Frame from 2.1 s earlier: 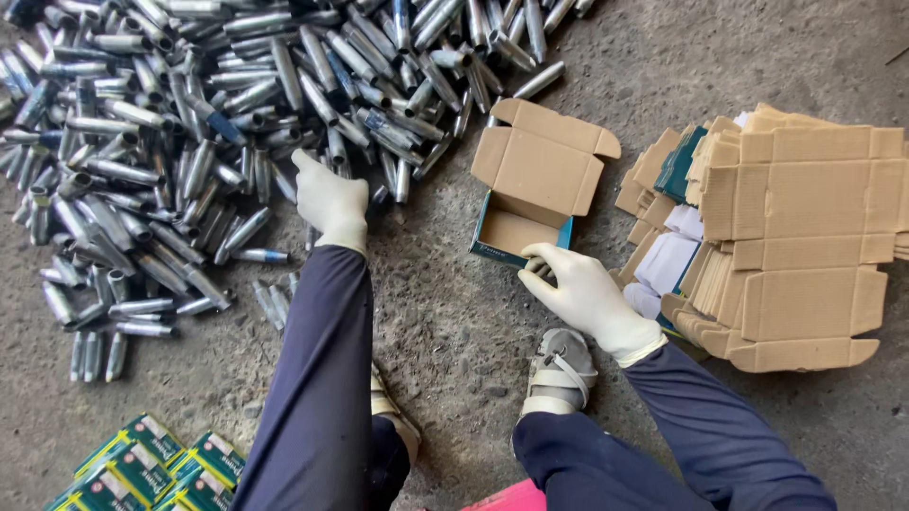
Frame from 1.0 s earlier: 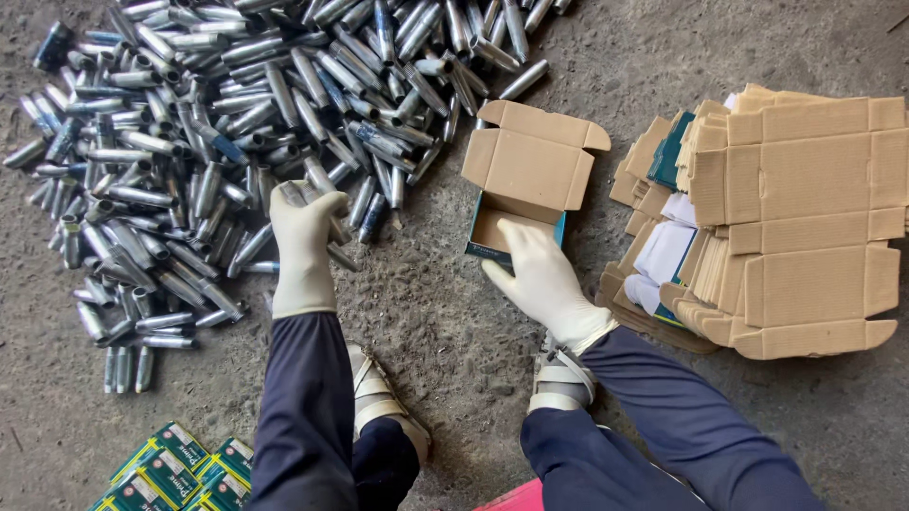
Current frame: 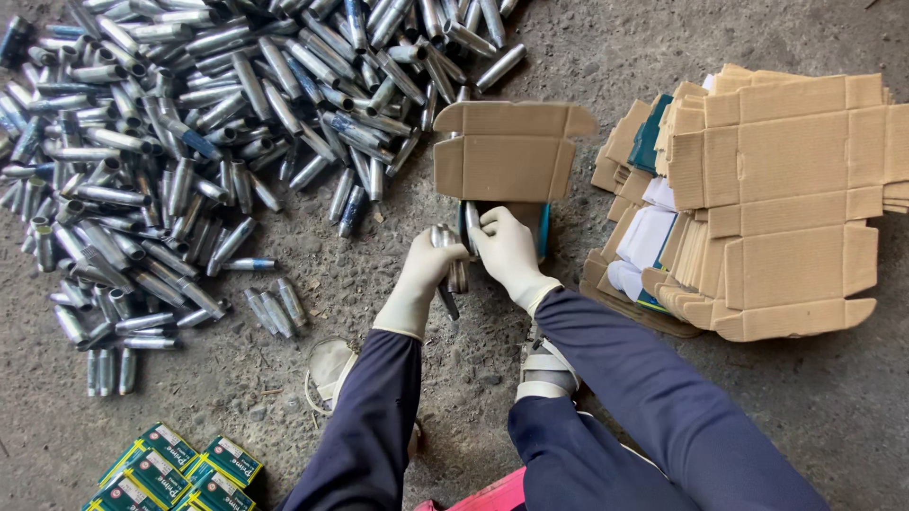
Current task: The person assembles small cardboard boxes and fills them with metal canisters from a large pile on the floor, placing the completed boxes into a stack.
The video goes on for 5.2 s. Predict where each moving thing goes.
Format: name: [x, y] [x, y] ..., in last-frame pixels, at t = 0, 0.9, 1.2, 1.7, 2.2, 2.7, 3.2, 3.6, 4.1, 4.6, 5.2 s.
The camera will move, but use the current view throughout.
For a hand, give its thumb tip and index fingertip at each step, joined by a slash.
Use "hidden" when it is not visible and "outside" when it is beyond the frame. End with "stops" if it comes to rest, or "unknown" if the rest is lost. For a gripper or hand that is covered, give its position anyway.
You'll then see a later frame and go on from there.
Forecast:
first handful of metal canisters: [450, 263] [436, 230] [436, 239] [453, 245] [454, 244] [462, 245] [456, 242] [464, 249] [475, 243] [471, 245] hidden
left hand: [473, 255]/[462, 242] [443, 213]/[434, 193] [452, 228]/[439, 219] [477, 236]/[463, 225] [481, 236]/[471, 224] [484, 238]/[476, 225] [487, 240]/[478, 221] [482, 237]/[477, 230] [485, 235]/[487, 215] [482, 236]/[482, 221] [482, 218]/[481, 209]
right hand: [473, 233]/[483, 227] [468, 278]/[465, 252] [498, 228]/[507, 218] [478, 234]/[485, 223] [496, 222]/[512, 209] [485, 233]/[488, 220] [501, 232]/[511, 218] [512, 219]/[521, 210] [481, 245]/[495, 228] [515, 230]/[529, 224] [512, 234]/[528, 222]

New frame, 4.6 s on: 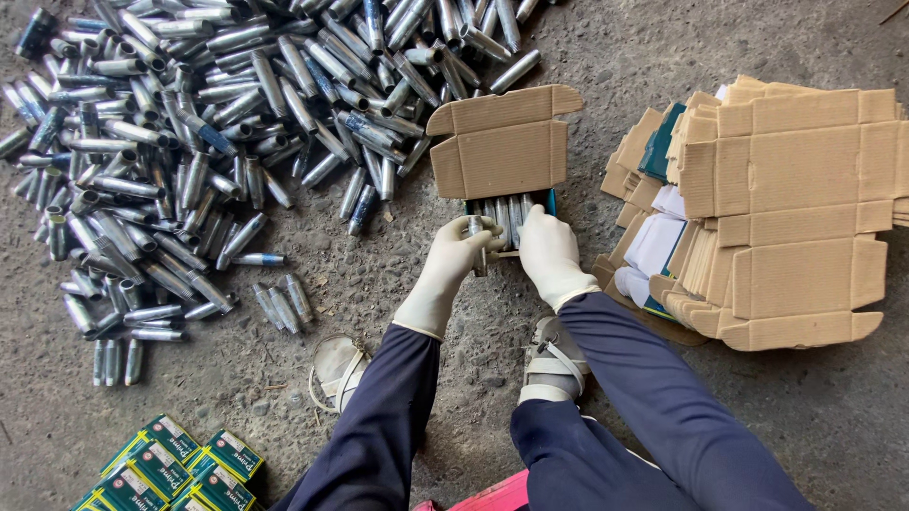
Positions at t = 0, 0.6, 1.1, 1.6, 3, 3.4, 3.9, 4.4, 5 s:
second handful of metal canisters: hidden hidden hidden [357, 164] [332, 204] [347, 220] [380, 219] [445, 253] [459, 232]
left hand: [490, 236]/[490, 221] [491, 218]/[490, 209] [417, 211]/[409, 203] [392, 174]/[350, 163] [360, 225]/[314, 207] [360, 243]/[329, 227] [404, 243]/[395, 242] [470, 264]/[460, 259] [478, 237]/[473, 237]
right hand: [522, 230]/[536, 225] [520, 235]/[536, 223] [543, 222]/[565, 215] [545, 212]/[562, 217] [548, 212]/[562, 214] [550, 213]/[565, 214] [498, 216]/[505, 204] [496, 214]/[510, 213] [481, 253]/[484, 233]

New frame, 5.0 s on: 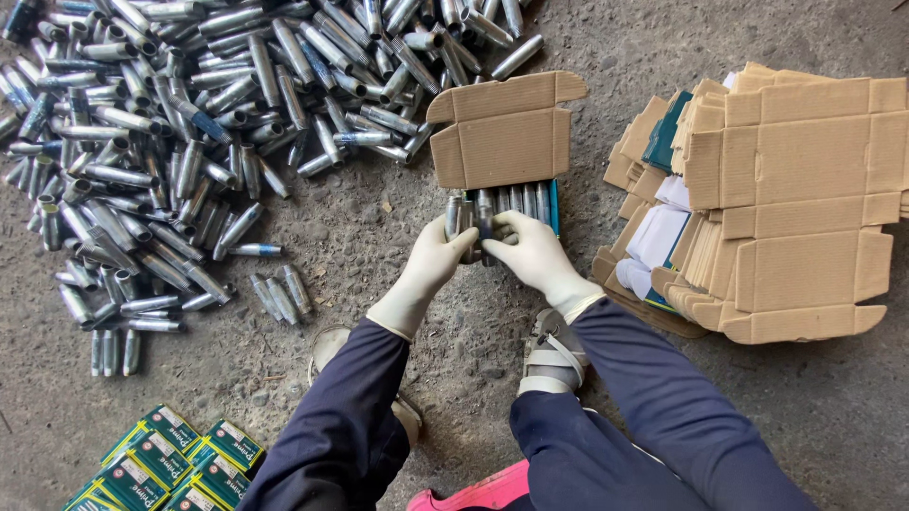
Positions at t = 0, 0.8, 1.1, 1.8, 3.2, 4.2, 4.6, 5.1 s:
second handful of metal canisters: [462, 224] [448, 216] [447, 215] [485, 223] [457, 218] [477, 219] hidden hidden
metal canister with blue patch: [486, 224] [501, 207] [493, 210] hidden hidden [501, 209] stops
left hand: [481, 230]/[475, 230] [465, 225]/[462, 224] [463, 225]/[460, 223] [498, 243]/[499, 226] [469, 233]/[469, 216] [489, 230]/[486, 209] [363, 177]/[329, 141] [361, 151]/[378, 93]
right hand: [483, 246]/[486, 225] [496, 210]/[507, 221] [496, 212]/[504, 213] [496, 215]/[503, 201] [480, 221]/[496, 211] [524, 214]/[539, 207] [520, 202]/[530, 202] [532, 211]/[534, 204]

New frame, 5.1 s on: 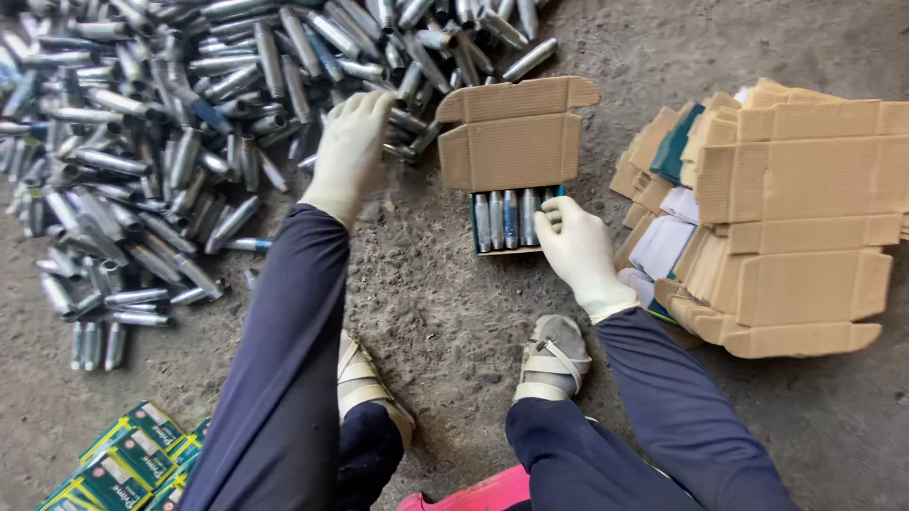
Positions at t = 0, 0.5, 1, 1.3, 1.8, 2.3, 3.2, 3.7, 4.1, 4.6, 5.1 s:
third handful of metal canisters: hidden [366, 119] [370, 129] [395, 178] [452, 227] [452, 227] [449, 225] [473, 224] [435, 207] [333, 143] hidden
silver metal canister: hidden hidden hidden hidden hidden hidden hidden [486, 220] [550, 208] [552, 216] [552, 216]
left hand: [367, 146]/[388, 88] [382, 124]/[388, 110] [385, 165]/[388, 152] [432, 187]/[408, 177] [480, 241]/[462, 227] [476, 243]/[461, 237] [474, 236]/[458, 232] [493, 229]/[487, 224] [460, 215]/[451, 208] [364, 163]/[343, 151] [386, 184]/[378, 174]
right hand: [540, 215]/[541, 208] [540, 216]/[542, 210] [533, 214]/[535, 210] [503, 225]/[503, 212] [526, 197]/[546, 201] [515, 222]/[537, 201] [532, 216]/[546, 210] [481, 242]/[484, 219] [541, 222]/[553, 220] [567, 196]/[577, 205] [645, 126]/[601, 130]

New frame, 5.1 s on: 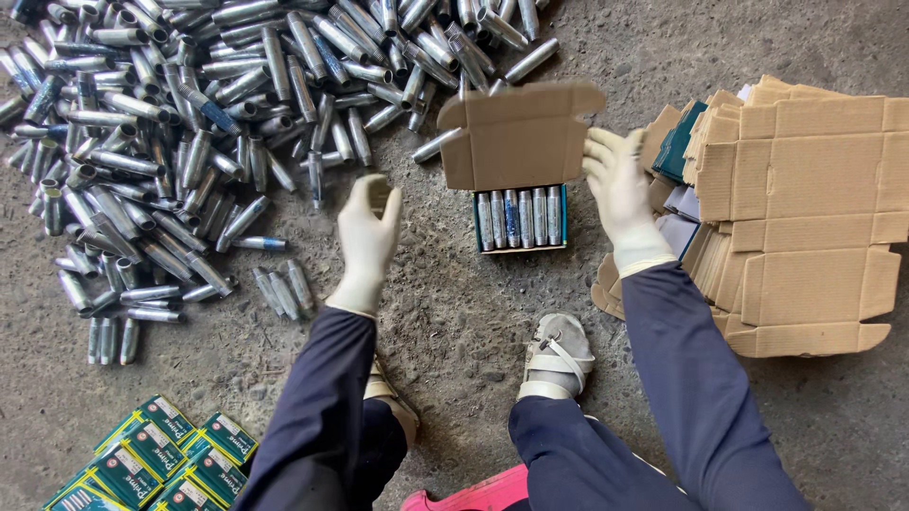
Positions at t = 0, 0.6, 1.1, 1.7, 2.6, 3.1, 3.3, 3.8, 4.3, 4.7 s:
small teal cardboard box: [518, 197] [519, 217] [504, 201] [508, 193] [497, 195] [513, 214] [510, 213] [508, 201] stops
left hand: [388, 184]/[381, 174] [455, 219]/[438, 209] [487, 249]/[445, 248] [511, 247]/[468, 232] [457, 209]/[450, 206] [476, 220]/[445, 201] [477, 224]/[448, 190] [473, 220]/[483, 204] [459, 200]/[445, 180] [463, 211]/[443, 174]
right hand: [644, 123]/[602, 129] [504, 252]/[472, 177] [510, 186]/[550, 133] [526, 202]/[590, 162] [533, 164]/[539, 167] [536, 204]/[554, 172] [540, 207]/[555, 166] [537, 210]/[539, 185] [552, 181]/[564, 169] [548, 190]/[555, 156]

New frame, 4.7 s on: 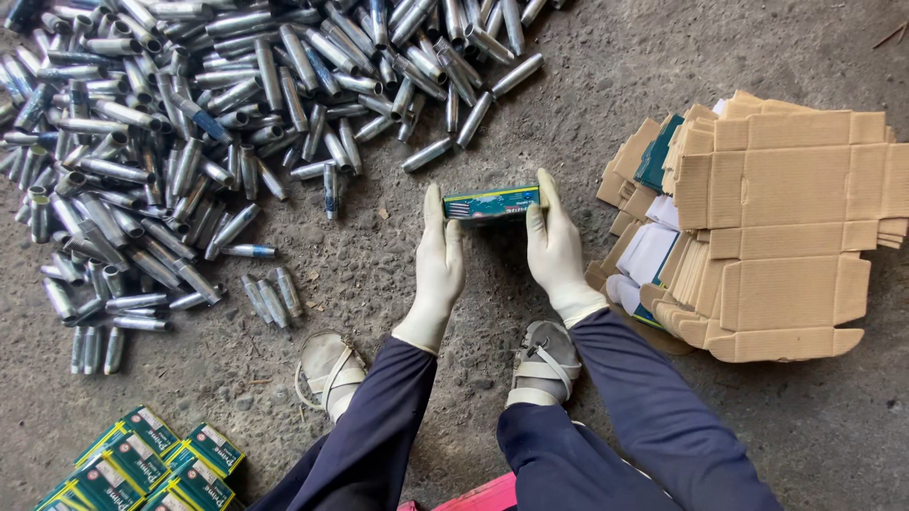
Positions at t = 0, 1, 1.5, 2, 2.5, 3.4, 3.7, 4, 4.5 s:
small teal cardboard box: [491, 206] [494, 211] [496, 207] [498, 215] [492, 206] [486, 213] [485, 228] [457, 329] outside
left hand: [453, 218]/[434, 183] [437, 225]/[444, 193] [439, 195]/[445, 181] [450, 195]/[452, 190] [445, 197]/[456, 187] [444, 193]/[453, 184] [473, 281]/[477, 180] [388, 329]/[444, 271] outside
right hand: [535, 199]/[542, 167] [552, 200]/[539, 172] [540, 175]/[531, 171] [527, 172]/[526, 184] [529, 181]/[516, 182] [476, 230]/[480, 171] [501, 240]/[503, 207] [445, 302]/[455, 259] outside

